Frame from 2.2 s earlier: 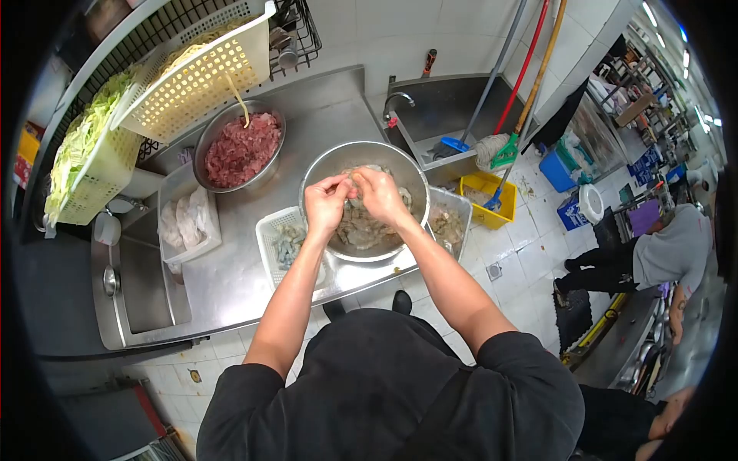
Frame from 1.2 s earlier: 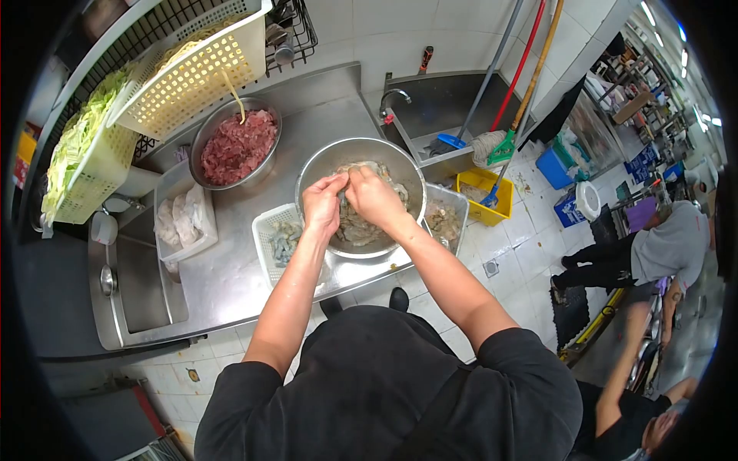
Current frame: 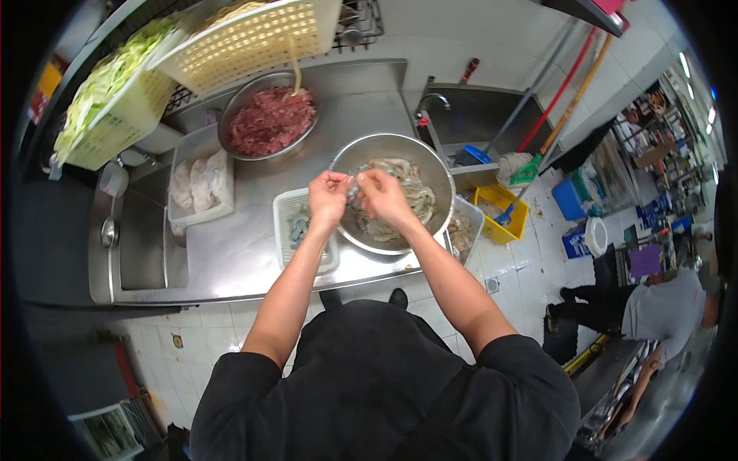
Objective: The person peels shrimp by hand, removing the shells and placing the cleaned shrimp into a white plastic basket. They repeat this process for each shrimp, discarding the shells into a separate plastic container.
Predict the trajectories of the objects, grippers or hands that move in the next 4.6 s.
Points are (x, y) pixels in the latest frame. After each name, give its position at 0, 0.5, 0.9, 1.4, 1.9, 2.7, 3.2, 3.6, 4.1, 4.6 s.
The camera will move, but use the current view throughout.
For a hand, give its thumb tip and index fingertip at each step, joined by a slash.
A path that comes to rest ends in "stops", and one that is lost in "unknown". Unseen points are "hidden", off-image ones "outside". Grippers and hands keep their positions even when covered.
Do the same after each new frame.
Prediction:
raw grey shrimp: (352, 188) (304, 205) hidden hidden hidden hidden hidden hidden hidden hidden
raw grey shrimp: hidden hidden hidden hidden (393, 196) (401, 188) (403, 190) (398, 186) (390, 191) (411, 194)
left hand: (352, 179)/(350, 179) (292, 185)/(293, 185) (445, 185)/(442, 176) (414, 199)/(417, 196) (392, 204)/(391, 189) (408, 166)/(407, 180) (406, 176)/(411, 172) (396, 173)/(400, 169) (393, 181)/(397, 171) (408, 193)/(412, 185)
right hand: (360, 184)/(359, 184) (314, 201)/(312, 192) (476, 175)/(472, 173) (492, 210)/(490, 208) (396, 191)/(395, 192) (403, 201)/(410, 192) (474, 189)/(472, 190) (402, 194)/(404, 193) (478, 198)/(478, 200) (423, 197)/(417, 192)

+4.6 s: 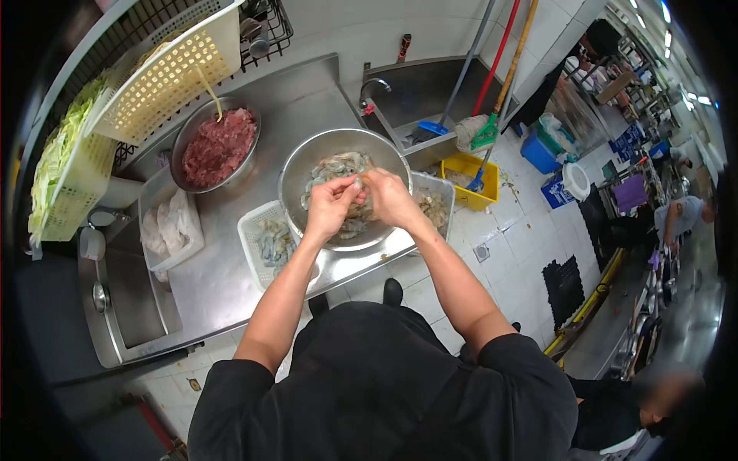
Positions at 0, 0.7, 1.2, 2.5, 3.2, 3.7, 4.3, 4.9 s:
raw grey shrimp: (359, 184) (353, 184) (290, 188) hidden hidden hidden hidden hidden
raw grey shrimp: hidden hidden hidden (362, 175) (341, 185) (329, 193) (342, 182) (333, 191)
left hand: (356, 185)/(359, 175) (348, 180)/(348, 177) (284, 183)/(287, 186) (359, 159)/(364, 171) (334, 176)/(335, 167) (326, 181)/(329, 177) (337, 192)/(340, 174) (333, 183)/(333, 181)
right hand: (370, 184)/(364, 181) (363, 179)/(365, 181) (432, 176)/(429, 163) (406, 166)/(405, 166) (342, 194)/(349, 195) (332, 197)/(332, 195) (406, 164)/(406, 158) (338, 186)/(331, 181)

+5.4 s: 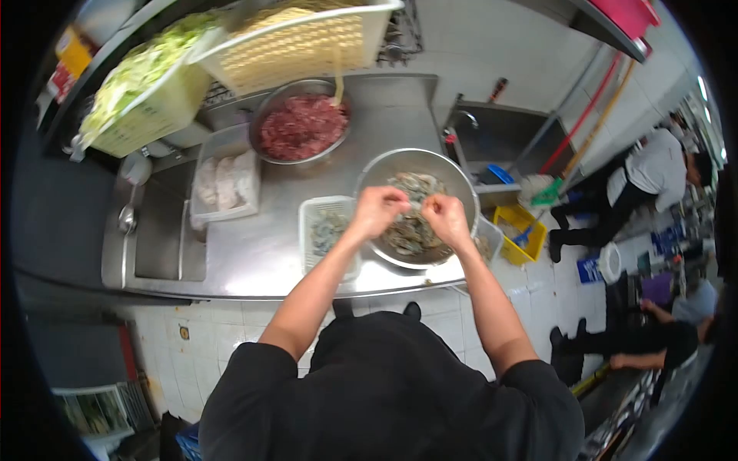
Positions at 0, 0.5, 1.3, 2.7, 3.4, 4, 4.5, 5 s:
raw grey shrimp: (413, 205) (362, 199) hidden hidden hidden hidden hidden hidden
raw grey shrimp: hidden hidden (417, 212) (421, 208) (415, 204) (435, 209) (421, 206) (423, 209)
left hand: (406, 206)/(405, 201) (362, 199)/(360, 197) (413, 214)/(415, 205) (419, 199)/(420, 189) (412, 190)/(414, 183) (432, 210)/(437, 200) (417, 204)/(418, 200) (420, 207)/(420, 203)
right hand: (427, 208)/(426, 207) (478, 206)/(478, 198) (424, 199)/(423, 207) (427, 218)/(427, 219) (423, 234)/(428, 237) (446, 210)/(441, 203) (431, 213)/(424, 205) (428, 212)/(428, 213)

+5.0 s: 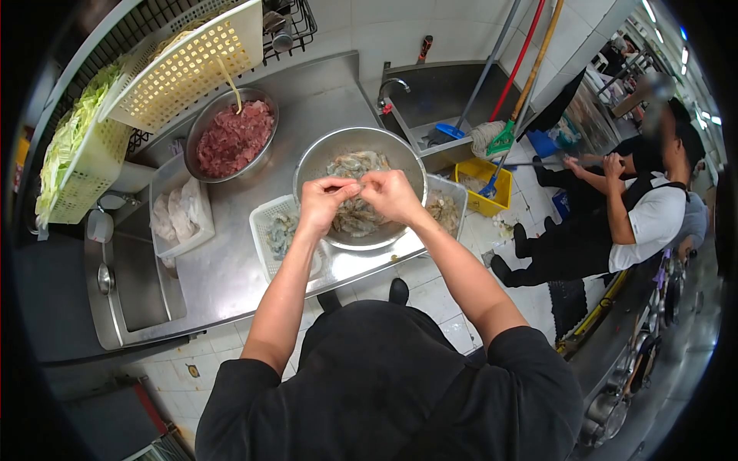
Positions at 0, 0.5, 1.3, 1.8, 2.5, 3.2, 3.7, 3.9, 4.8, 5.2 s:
raw grey shrimp: (359, 188) (302, 192) hidden hidden hidden hidden hidden hidden hidden hidden
raw grey shrimp: hidden hidden (329, 183) (373, 178) (360, 178) (369, 184) (351, 185) (345, 188) (280, 232) hidden
left hand: (355, 186)/(355, 182) (296, 190)/(294, 189) (313, 185)/(314, 183) (368, 155)/(375, 168) (354, 168)/(357, 163) (364, 186)/(366, 174) (350, 181)/(352, 175) (343, 179)/(345, 175) (285, 227)/(280, 226) (290, 214)/(288, 214)
right hand: (363, 189)/(365, 191) (447, 187)/(447, 177) (340, 187)/(340, 179) (418, 164)/(420, 162) (360, 190)/(365, 186) (397, 173)/(394, 166) (360, 186)/(358, 183) (353, 189)/(354, 182) (420, 173)/(418, 159) (327, 192)/(333, 189)

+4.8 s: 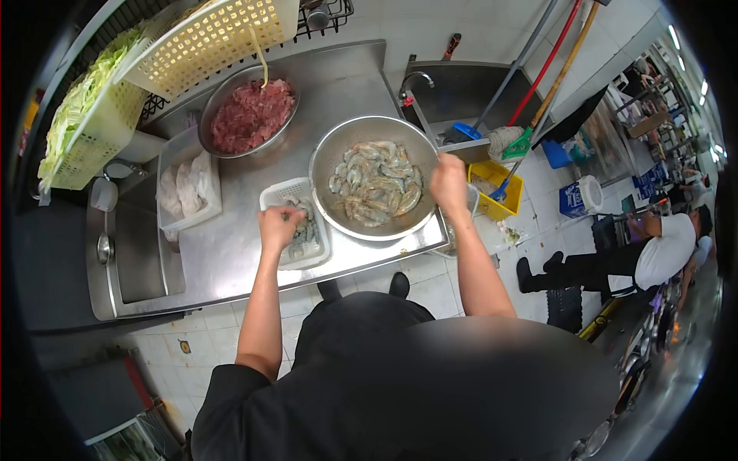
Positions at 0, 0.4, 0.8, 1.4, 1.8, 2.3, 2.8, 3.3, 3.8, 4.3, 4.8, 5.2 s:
raw grey shrimp: hidden (344, 180) (339, 170) (396, 169) (398, 158) (391, 163) (399, 161) (386, 165) (386, 160) (382, 162) (376, 162) (375, 178)
left hand: (297, 210)/(292, 209) (305, 197)/(303, 197) (336, 157)/(338, 163) (394, 146)/(406, 149) (395, 151)/(403, 143) (388, 159)/(394, 149) (395, 164)/(400, 151) (383, 172)/(394, 150) (383, 160)/(389, 151) (379, 163)/(381, 154) (371, 161)/(373, 157) (373, 165)/(377, 162)
right hand: (440, 169)/(439, 155) (342, 179)/(349, 176) (342, 184)/(348, 174) (478, 179)/(485, 179) (401, 173)/(402, 176) (472, 181)/(475, 179) (411, 157)/(406, 156) (397, 154)/(391, 153) (398, 156)/(393, 152) (394, 160)/(386, 154) (386, 174)/(381, 160) (387, 175)/(392, 166)

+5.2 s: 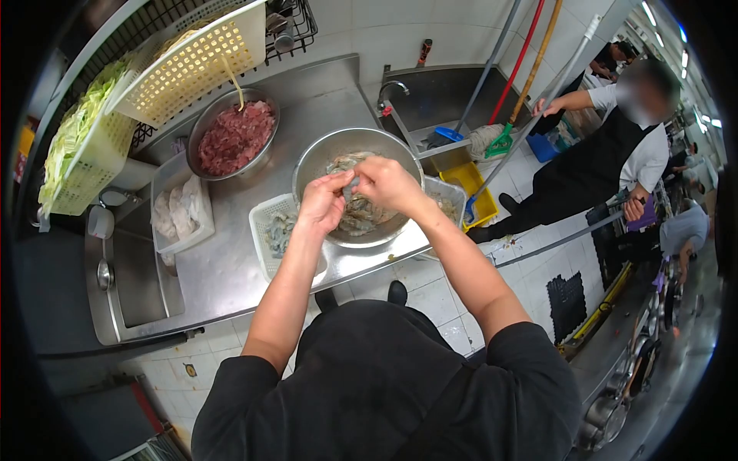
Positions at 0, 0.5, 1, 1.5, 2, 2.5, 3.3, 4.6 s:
raw grey shrimp: (351, 187) (352, 183) (410, 169) (300, 140) hidden hidden hidden hidden
raw grey shrimp: hidden hidden hidden hidden hidden hidden (360, 170) (379, 151)
left hand: (348, 175)/(352, 171) (352, 175)/(351, 177) (357, 172)/(355, 173) (423, 186)/(421, 180) (333, 196)/(330, 193) (328, 199)/(326, 193) (359, 165)/(360, 167) (374, 150)/(381, 145)
right hand: (362, 182)/(365, 174) (358, 185)/(360, 179) (412, 166)/(418, 155) (317, 145)/(313, 124) (348, 164)/(346, 164) (356, 197)/(356, 195) (364, 177)/(366, 169) (384, 168)/(387, 171)

